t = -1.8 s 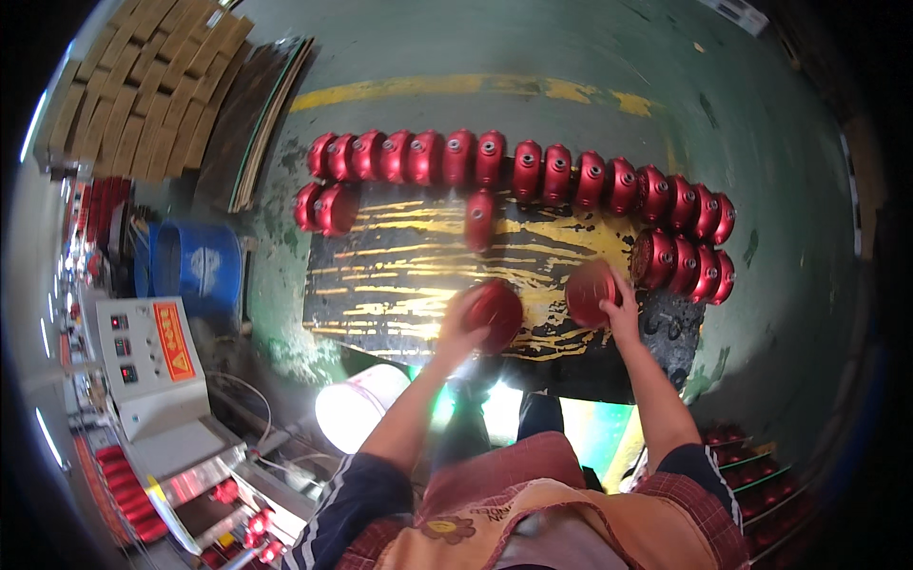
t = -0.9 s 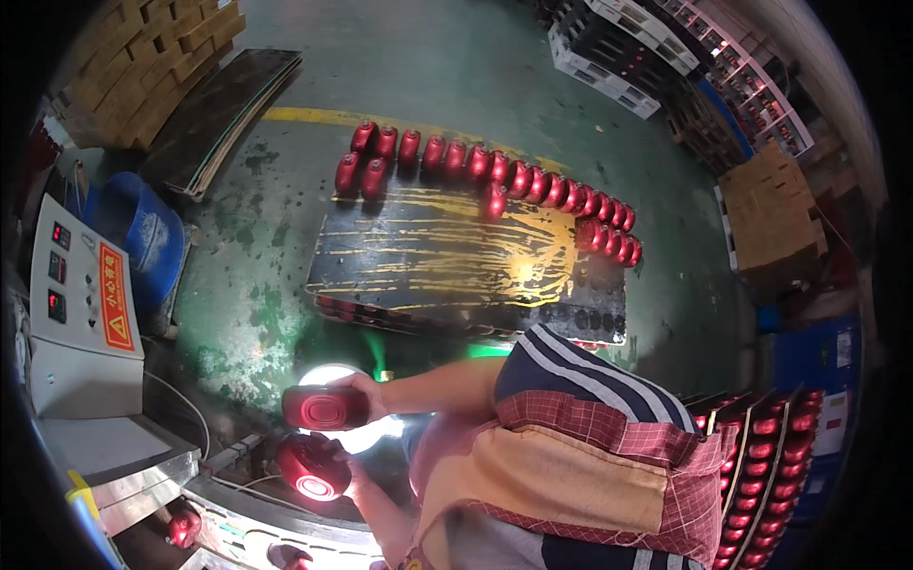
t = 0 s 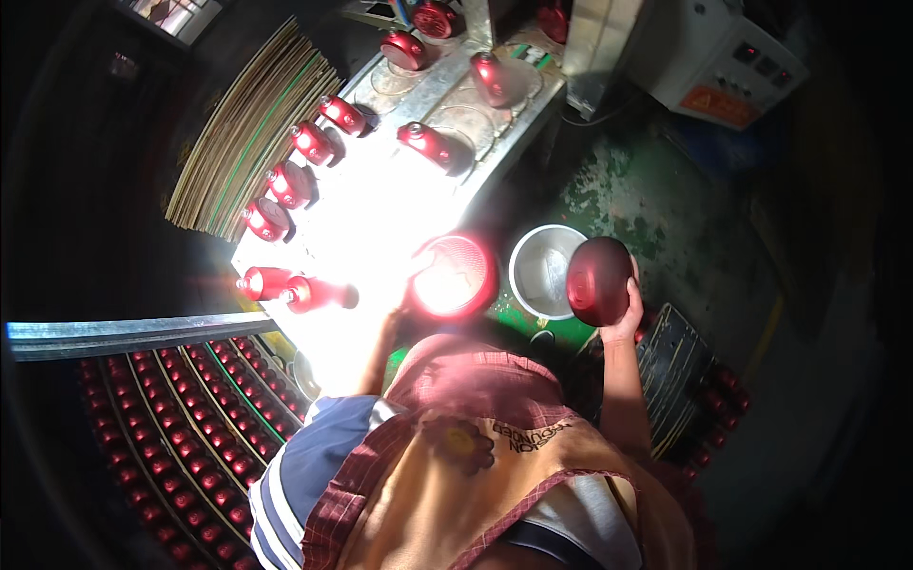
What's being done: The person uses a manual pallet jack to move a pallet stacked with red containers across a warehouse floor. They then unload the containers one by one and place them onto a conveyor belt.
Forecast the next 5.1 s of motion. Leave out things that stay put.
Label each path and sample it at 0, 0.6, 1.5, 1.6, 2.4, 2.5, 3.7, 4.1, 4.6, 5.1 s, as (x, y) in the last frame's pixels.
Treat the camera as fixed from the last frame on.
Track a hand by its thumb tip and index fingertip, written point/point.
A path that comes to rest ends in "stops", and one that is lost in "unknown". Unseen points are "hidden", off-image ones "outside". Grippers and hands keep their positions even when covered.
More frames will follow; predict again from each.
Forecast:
red round flat bottle: (454, 275) (427, 176) hidden hidden hidden hidden outside stops
red round flat bottle: (599, 281) (453, 63) hidden hidden hidden hidden outside outside outside hidden
red round flat bottle: (555, 555) (555, 555) (555, 555) (555, 555) (612, 498) (620, 473) (615, 150) (608, 125) (520, 142) (367, 55)
red round flat bottle: outside outside outside outside (540, 541) (516, 536) (682, 190) (693, 153) (674, 155) (490, 19)
left hand: (431, 259)/(428, 232) (453, 173)/(435, 143) (625, 408)/(630, 410) (626, 432)/(631, 433) (604, 485)/(615, 496) (612, 454)/(629, 464) (585, 163)/(607, 178) (594, 125)/(627, 134) (488, 146)/(496, 146) (361, 18)/(354, 11)
right hand: (629, 275)/(623, 252) (454, 138)/(444, 119) (563, 515)/(572, 526) (554, 527)/(563, 539) (537, 532)/(545, 546) (516, 532)/(522, 547) (667, 224)/(655, 203) (686, 182)/(662, 160) (683, 187)/(657, 167) (504, 83)/(500, 64)

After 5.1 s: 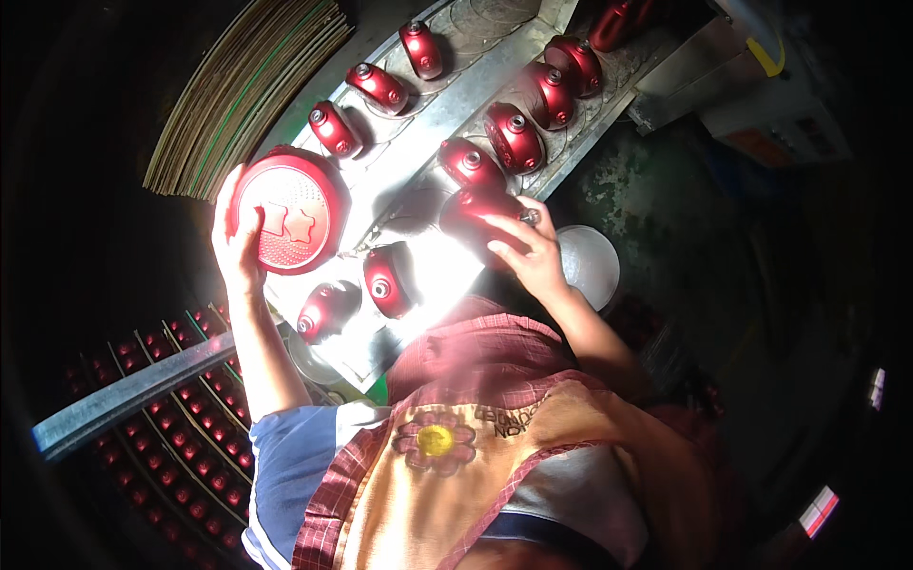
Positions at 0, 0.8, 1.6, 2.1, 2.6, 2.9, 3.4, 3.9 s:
red round flat bottle: (290, 209) (349, 82) hidden hidden hidden hidden hidden hidden
red round flat bottle: (482, 221) (455, 304) (595, 413) hidden hidden hidden hidden hidden
red round flat bottle: (696, 430) (696, 430) (696, 430) (696, 430) (651, 449) (634, 451) (602, 426) (546, 377)
red round flat bottle: (625, 497) (625, 497) (625, 497) (567, 507) (570, 510) (564, 508) (600, 481) (611, 418)
left hand: (250, 216)/(241, 163) (378, 61)/(374, 43) (604, 415)/(611, 414) (644, 457)/(656, 462) (639, 456)/(646, 464) (632, 455)/(643, 464) (613, 451)/(636, 424) (556, 387)/(583, 393)
right hand: (494, 248)/(492, 220) (479, 278)/(471, 258) (581, 470)/(594, 469) (559, 500)/(569, 511) (562, 501)/(570, 508) (554, 502)/(563, 510) (595, 485)/(612, 477) (628, 427)/(631, 411)

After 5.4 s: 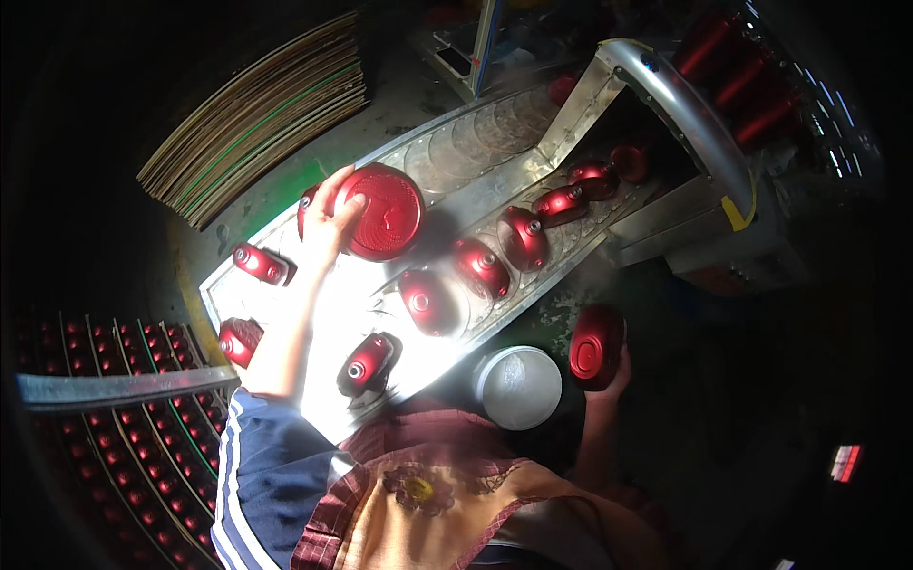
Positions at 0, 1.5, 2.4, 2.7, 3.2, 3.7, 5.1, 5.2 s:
red round flat bottle: (596, 346) (533, 294) hidden hidden hidden hidden hidden hidden
red round flat bottle: (647, 507) (647, 507) (647, 507) (642, 493) (624, 480) (597, 490) (503, 353) (461, 342)
red round flat bottle: (611, 558) (611, 558) (611, 558) (602, 544) (593, 534) (595, 511) (578, 380) (570, 353)
left hand: (362, 201)/(353, 172) (482, 281)/(494, 268) (627, 482)/(639, 485) (621, 487)/(633, 492) (606, 471)/(621, 472) (574, 457)/(587, 425) (486, 330)/(502, 339) (443, 316)/(458, 316)
right hand: (625, 346)/(609, 320) (584, 414)/(595, 401) (573, 547)/(582, 552) (599, 532)/(602, 542) (580, 532)/(596, 541) (581, 517)/(601, 502) (588, 382)/(574, 365) (590, 354)/(580, 339)

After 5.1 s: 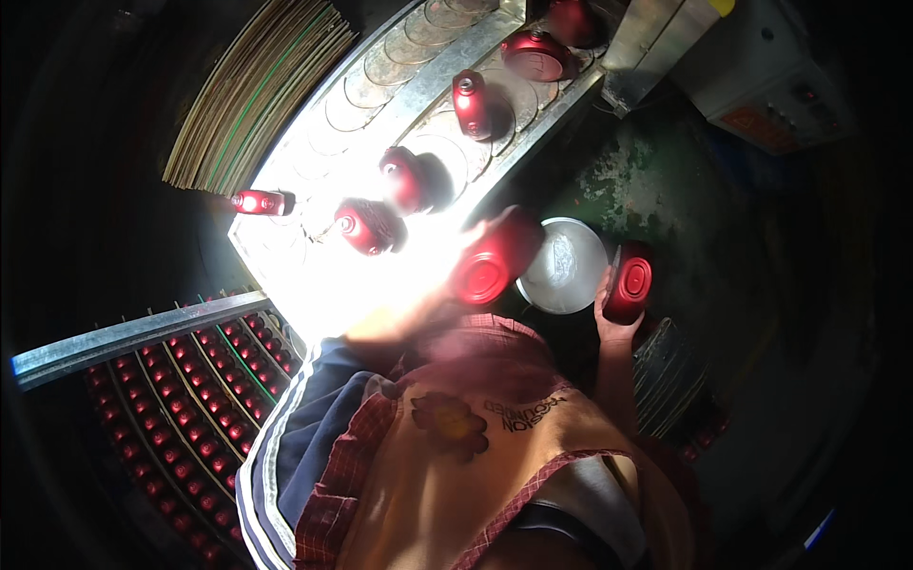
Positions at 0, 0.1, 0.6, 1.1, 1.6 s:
red round flat bottle: (496, 256) (422, 252) (335, 84) (352, 80) hidden
red round flat bottle: (629, 284) (613, 246) (421, 17) (382, 44) hidden
left hand: (484, 227)/(512, 235) (413, 219)/(441, 215) (343, 103)/(327, 82) (380, 104)/(364, 77) (446, 56)/(437, 28)
right hand: (646, 285)/(625, 262) (643, 247)/(629, 226) (439, 33)/(437, 8) (394, 71)/(376, 51) (577, 98)/(580, 71)

